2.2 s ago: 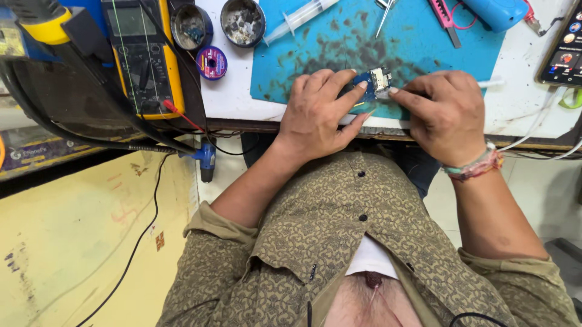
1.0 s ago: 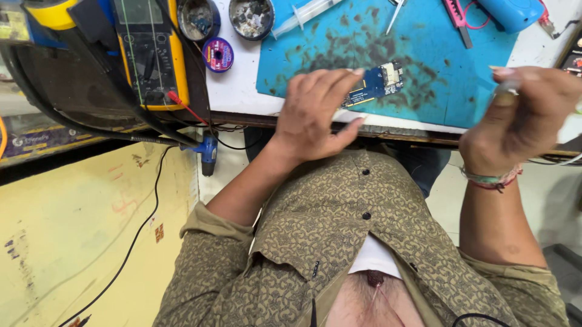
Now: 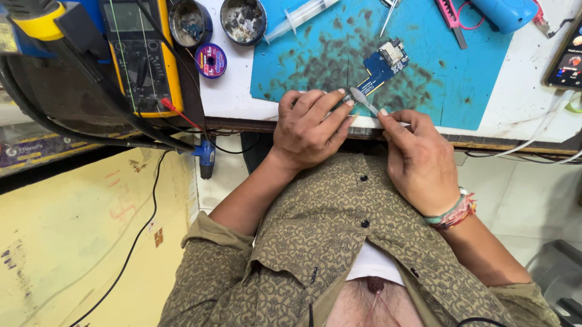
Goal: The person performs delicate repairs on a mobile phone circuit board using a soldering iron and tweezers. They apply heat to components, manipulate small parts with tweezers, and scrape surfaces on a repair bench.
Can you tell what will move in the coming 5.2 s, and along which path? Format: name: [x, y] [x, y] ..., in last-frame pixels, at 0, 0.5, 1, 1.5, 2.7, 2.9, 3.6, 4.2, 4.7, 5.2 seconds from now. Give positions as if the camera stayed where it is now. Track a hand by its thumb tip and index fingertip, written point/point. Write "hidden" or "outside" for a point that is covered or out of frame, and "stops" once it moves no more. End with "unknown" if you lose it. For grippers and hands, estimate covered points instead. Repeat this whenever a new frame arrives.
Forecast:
white toothbrush: [387, 120] [380, 123] [385, 120] [384, 123] [377, 130] [377, 131] [373, 124] [375, 117] [365, 115] [372, 126]
right hand: [391, 139]/[382, 115] [382, 143]/[374, 116] [384, 142]/[377, 113] [389, 141]/[383, 113] [372, 151]/[369, 123] [374, 152]/[372, 125] [371, 147]/[367, 121] [373, 140]/[369, 114] [366, 140]/[361, 114] [369, 147]/[366, 121]

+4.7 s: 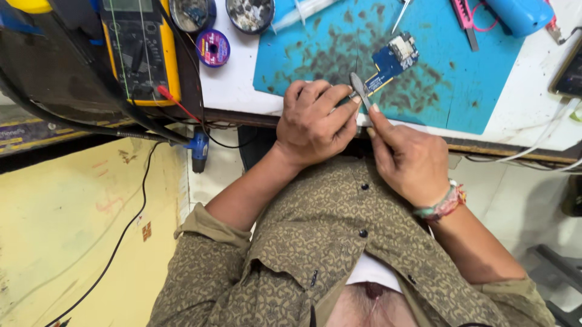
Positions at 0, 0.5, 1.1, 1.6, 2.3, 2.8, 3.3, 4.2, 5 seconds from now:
white toothbrush: [376, 113] [381, 124] [377, 116] [380, 123] [398, 111] [456, 79] [455, 121] [394, 105] [391, 103]
left hand: [354, 114]/[357, 100] [356, 115]/[358, 102] [354, 114]/[357, 99] [356, 115]/[357, 100] [355, 117]/[358, 98] [347, 106]/[370, 71] [360, 105]/[368, 63] [373, 104]/[376, 81] [372, 102]/[377, 79]
right hand: [375, 138]/[371, 111] [377, 146]/[376, 118] [375, 142]/[374, 117] [376, 144]/[375, 117] [392, 125]/[401, 97] [447, 92]/[461, 66] [451, 135]/[460, 114] [389, 130]/[392, 105] [386, 132]/[390, 104]

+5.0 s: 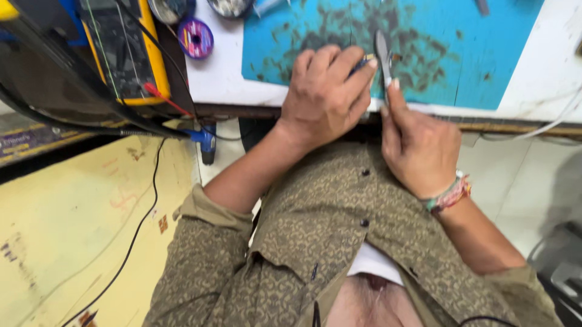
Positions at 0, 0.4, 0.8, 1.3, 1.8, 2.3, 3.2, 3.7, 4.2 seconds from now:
white toothbrush: [391, 87] [394, 100] [394, 102] [398, 103] [387, 94] [390, 108] [394, 90] [470, 97] [533, 20]
right hand: [387, 119]/[390, 88] [389, 126]/[390, 96] [387, 123]/[390, 96] [394, 122]/[399, 94] [384, 123]/[385, 91] [385, 131]/[385, 96] [391, 119]/[394, 92] [463, 113]/[482, 92] [464, 40]/[463, 23]

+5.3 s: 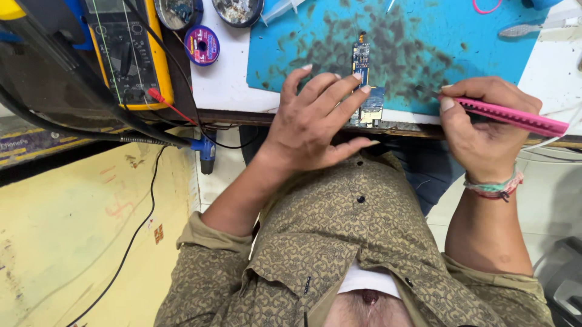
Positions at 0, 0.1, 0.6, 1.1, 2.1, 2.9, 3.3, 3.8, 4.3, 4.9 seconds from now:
blue phone circuit board: [365, 84] [367, 84] [386, 80] [380, 77] [381, 78] [380, 76] [381, 69] [379, 69] [384, 80] [381, 76]
pink utility knife: [505, 114] [503, 116] [464, 107] [442, 95] [441, 97] [425, 113] [418, 119] [418, 118] [446, 100] [436, 103]
left hand: [368, 142]/[364, 91] [366, 135]/[364, 92] [374, 109]/[365, 58] [370, 105]/[368, 56] [370, 104]/[367, 54] stops
right hand: [448, 93]/[454, 91] [450, 91]/[455, 86] [414, 81]/[419, 70] [397, 75]/[398, 69] [398, 76]/[399, 72] [392, 88]/[395, 81] [387, 91]/[387, 86] [388, 90]/[388, 85] [396, 80]/[400, 73] [392, 82]/[396, 76]

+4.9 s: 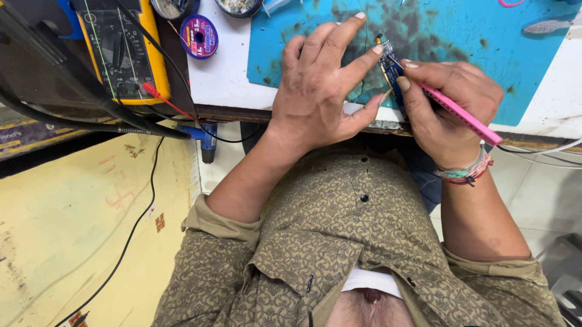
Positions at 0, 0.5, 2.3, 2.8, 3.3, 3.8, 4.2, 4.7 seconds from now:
pink utility knife: [452, 107] [438, 119] [474, 7] stops
grey soldering iron: hidden hidden hidden [329, 61] [490, 123] [454, 132] [449, 128] [450, 125]
right hand: [403, 80]/[409, 73] [396, 83]/[403, 73] [411, 140]/[440, 85] [397, 144]/[430, 117] [473, 103]/[484, 87] [413, 101]/[429, 97] [410, 103]/[425, 97] [412, 99]/[425, 97]

